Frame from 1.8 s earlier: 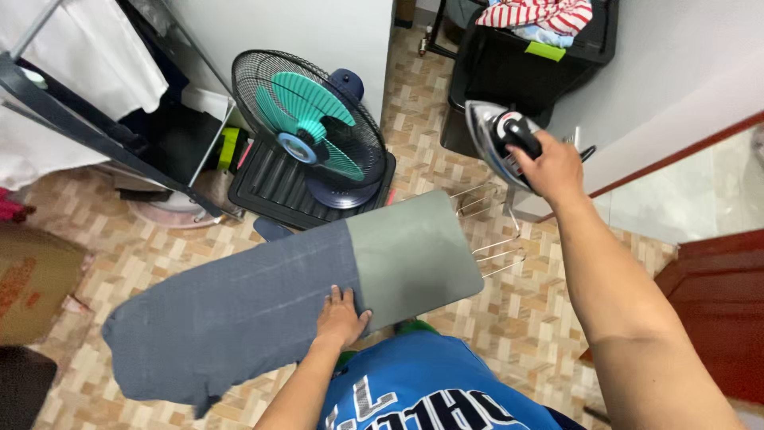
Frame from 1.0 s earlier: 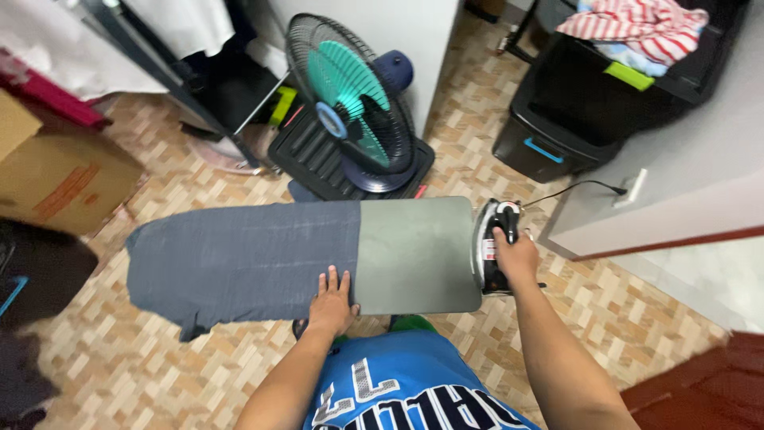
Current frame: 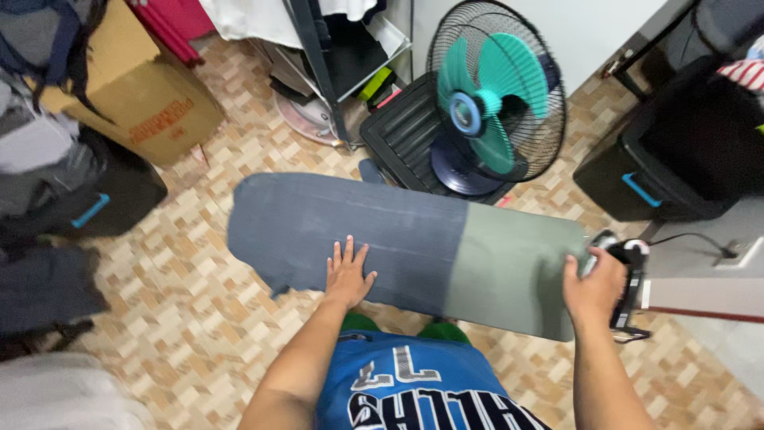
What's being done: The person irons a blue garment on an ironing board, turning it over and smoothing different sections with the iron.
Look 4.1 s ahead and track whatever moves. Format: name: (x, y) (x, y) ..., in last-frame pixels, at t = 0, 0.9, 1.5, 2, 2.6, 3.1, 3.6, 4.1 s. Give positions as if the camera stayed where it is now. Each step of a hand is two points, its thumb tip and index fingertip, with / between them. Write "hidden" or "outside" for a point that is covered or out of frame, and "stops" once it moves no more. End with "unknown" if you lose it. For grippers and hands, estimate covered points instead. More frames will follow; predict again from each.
blue-grey garment with patterned trim: (346, 239) (326, 231) (303, 221) (315, 231) (313, 224) (315, 217) (306, 199) (311, 201)
left hand: (374, 276)/(364, 244) (256, 191)/(255, 195) (234, 231)/(235, 241) (233, 263)/(235, 269) (278, 182)/(276, 189) (291, 181)/(297, 189) (316, 172)/(319, 186) (317, 163)/(316, 177)
right hand: (568, 260)/(592, 254) (463, 230)/(462, 241) (456, 254)/(445, 252) (453, 284)/(445, 284) (428, 220)/(451, 228) (424, 218)/(432, 234) (424, 220)/(424, 226) (422, 223)/(422, 229)

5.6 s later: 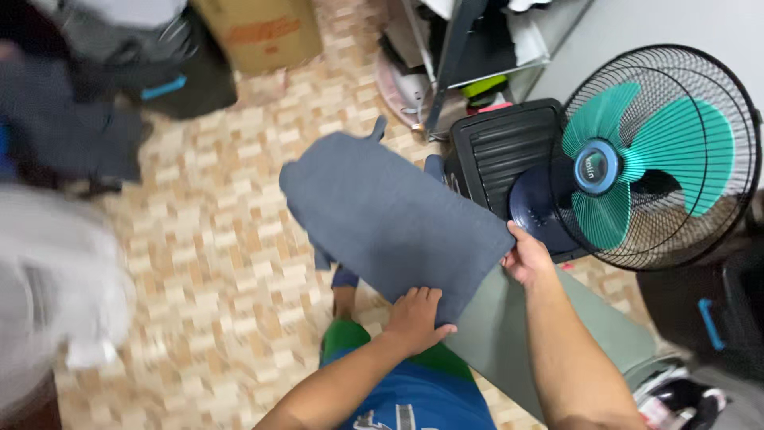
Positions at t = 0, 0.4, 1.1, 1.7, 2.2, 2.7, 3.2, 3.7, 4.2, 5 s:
blue-grey garment with patterned trim: (394, 225) (396, 233) (404, 238) (404, 237) (389, 231) (391, 233) (401, 224) (410, 227) (395, 227) (395, 227)
left hand: (452, 327)/(439, 297) (445, 325)/(445, 317) (418, 312)/(417, 303) (296, 200)/(305, 215) (276, 215)/(275, 221) (326, 248)/(326, 248) (465, 340)/(455, 320) (463, 346)/(462, 337) (417, 264)/(407, 233) (468, 295)/(476, 262)
right hand: (511, 224)/(501, 227) (513, 234)/(513, 241) (506, 245)/(506, 258) (459, 325)/(477, 331) (447, 335)/(471, 338) (479, 309)/(491, 317) (519, 218)/(524, 225) (534, 226)/(539, 239) (449, 265)/(455, 241) (604, 337)/(630, 333)

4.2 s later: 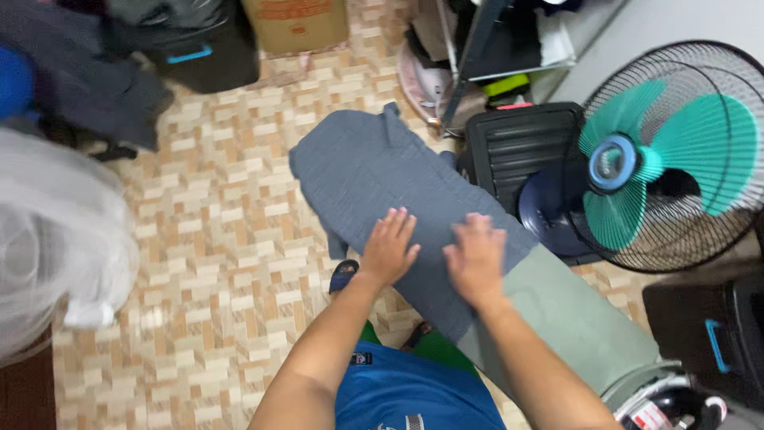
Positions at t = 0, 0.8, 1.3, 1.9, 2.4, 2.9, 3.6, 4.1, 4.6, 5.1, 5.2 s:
black and chrome clothes iron: (663, 406) (663, 406) (633, 412) outside (525, 272) (435, 201) (459, 224) (350, 159) (317, 182) (322, 202) (307, 187)
left hand: (418, 247)/(412, 215) (465, 287)/(477, 255) (479, 312)/(494, 282) (452, 295)/(450, 258) (411, 253)/(398, 216) (372, 237)/(347, 198) (362, 236)/(338, 199) (361, 241)/(319, 202) (322, 230)/(316, 205) (303, 221)/(326, 217) (303, 221)/(329, 216)
right hand: (450, 252)/(459, 228) (599, 343)/(626, 342) (646, 406)/(641, 413) outside (525, 268)/(536, 275) (432, 192)/(452, 198) (463, 226)/(482, 226) (346, 155)/(372, 156) (317, 183)/(337, 179) (323, 201)/(342, 201) (305, 184)/(325, 183)

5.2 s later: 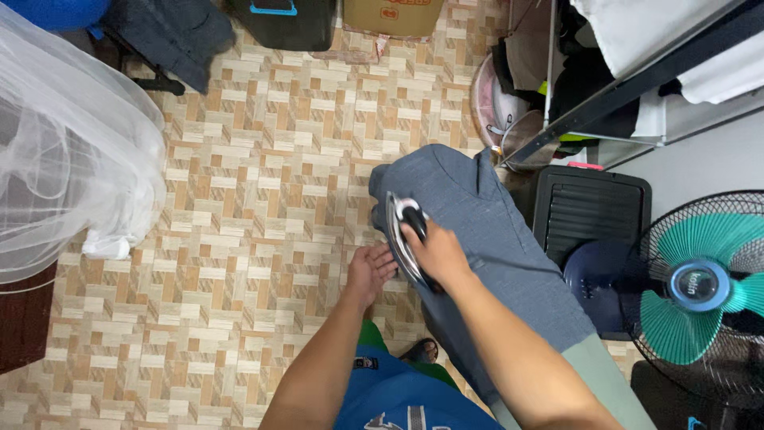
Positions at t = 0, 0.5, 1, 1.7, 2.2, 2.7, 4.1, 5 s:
black and chrome clothes iron: (409, 236) (441, 272) (476, 291) (516, 333) (519, 257) (564, 359) outside outside
left hand: (369, 246)/(393, 245) (399, 253)/(376, 237) (431, 292)/(423, 255) (435, 295)/(427, 257) (436, 295)/(427, 256) (438, 294)/(429, 256) (536, 402)/(536, 352) (541, 411)/(544, 368)
right hand: (404, 228)/(418, 227) (439, 269)/(453, 271) (476, 287)/(491, 291) (518, 329)/(531, 334) (520, 243)/(533, 249) (574, 348)/(578, 361) outside outside

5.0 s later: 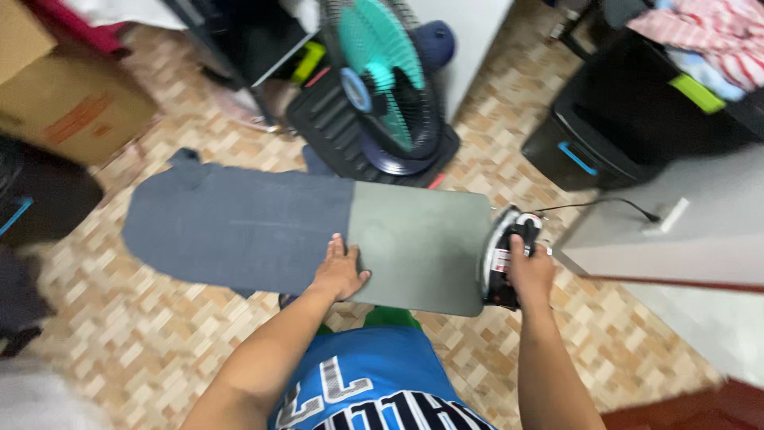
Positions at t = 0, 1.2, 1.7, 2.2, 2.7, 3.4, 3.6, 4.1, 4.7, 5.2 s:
black and chrome clothes iron: (510, 256) (532, 260) stops
blue-grey garment with patterned trim: (239, 229) (239, 229) (269, 230) (222, 218) (219, 230) (241, 255) (243, 248) (235, 251) (241, 244) (224, 223)
left hand: (367, 273)/(353, 244) (259, 233)/(241, 209) (193, 175)/(180, 178) (157, 179)/(164, 176) (118, 250)/(135, 251) (149, 310)/(157, 309) (180, 298)/(171, 303) (179, 262)/(151, 260) (159, 213)/(165, 214) (148, 168)/(154, 169)
right hand: (516, 235)/(520, 253) (394, 209)/(399, 211) (369, 195)/(373, 207) (335, 185)/(332, 188) (330, 255)/(334, 259) (347, 297)/(356, 306) (337, 293)/(346, 300) (314, 273)/(338, 282) (336, 204)/(349, 210) (348, 182)/(357, 185)

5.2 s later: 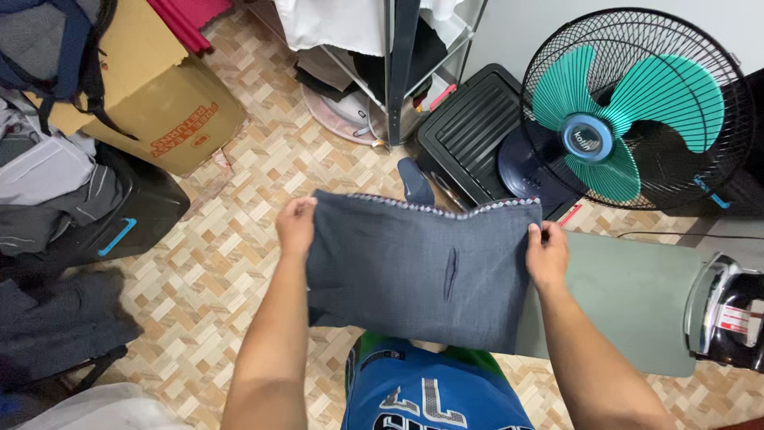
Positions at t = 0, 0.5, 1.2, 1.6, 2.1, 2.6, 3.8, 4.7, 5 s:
blue-grey garment with patterned trim: (418, 270) (417, 272) (424, 275) (428, 273) (422, 274) (418, 287) (438, 299) (431, 284) (432, 284)
left hand: (311, 201)/(313, 201) (322, 255)/(304, 256) (339, 206)/(337, 199) (342, 203)/(332, 193) (400, 275)/(376, 248) (490, 322)/(454, 294) (468, 256)/(463, 227) (414, 244)/(420, 216) (412, 246)/(406, 226)
right hand: (534, 226)/(539, 228) (524, 239)/(534, 244) (535, 231)/(534, 236) (541, 232)/(539, 234) (523, 249)/(529, 254) (528, 251)/(528, 264) (528, 243)/(526, 240) (546, 252)/(546, 243) (546, 254)/(545, 246)

